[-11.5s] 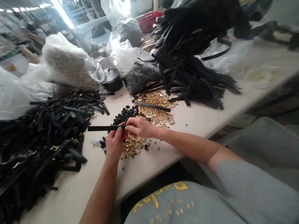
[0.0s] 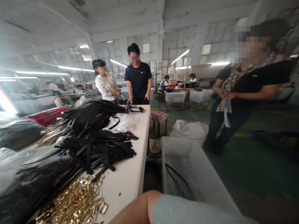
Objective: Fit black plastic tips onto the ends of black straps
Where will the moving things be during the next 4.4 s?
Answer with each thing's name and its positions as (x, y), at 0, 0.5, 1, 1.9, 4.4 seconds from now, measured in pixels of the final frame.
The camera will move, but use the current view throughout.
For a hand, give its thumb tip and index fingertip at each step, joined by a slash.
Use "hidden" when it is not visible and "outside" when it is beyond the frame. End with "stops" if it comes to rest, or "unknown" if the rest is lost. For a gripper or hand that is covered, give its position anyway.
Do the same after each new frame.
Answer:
black strap: hidden hidden (75, 205) (66, 214) outside

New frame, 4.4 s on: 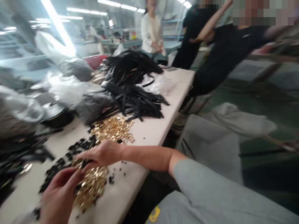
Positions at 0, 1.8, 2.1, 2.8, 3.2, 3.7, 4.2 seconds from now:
black strap: (100, 152) (108, 143) (109, 143) (104, 146) (106, 142) stops
right hand: (83, 176)/(81, 165) (96, 150)/(102, 153) (92, 150)/(97, 149) (91, 151)/(96, 150) (92, 148)/(97, 147) (92, 149)/(97, 149) (93, 143)/(99, 143)

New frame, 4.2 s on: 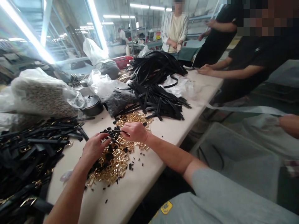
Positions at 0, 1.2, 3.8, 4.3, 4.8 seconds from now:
black strap: (131, 133) (138, 116) hidden hidden (106, 155)
left hand: (110, 138)/(110, 136) (131, 118)/(130, 120) unknown
right hand: (121, 131)/(125, 132) (133, 115)/(134, 115) unknown

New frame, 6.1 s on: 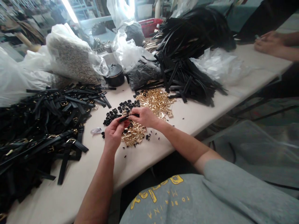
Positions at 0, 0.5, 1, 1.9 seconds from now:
black strap: (127, 118) (129, 122) (126, 117) (124, 101)
left hand: (126, 121)/(125, 117) (130, 126)/(127, 122) (126, 121)/(123, 121) (111, 118)/(109, 117)
right hand: (129, 118)/(134, 119) (131, 124)/(134, 125) (129, 114)/(132, 115) (126, 113)/(128, 114)

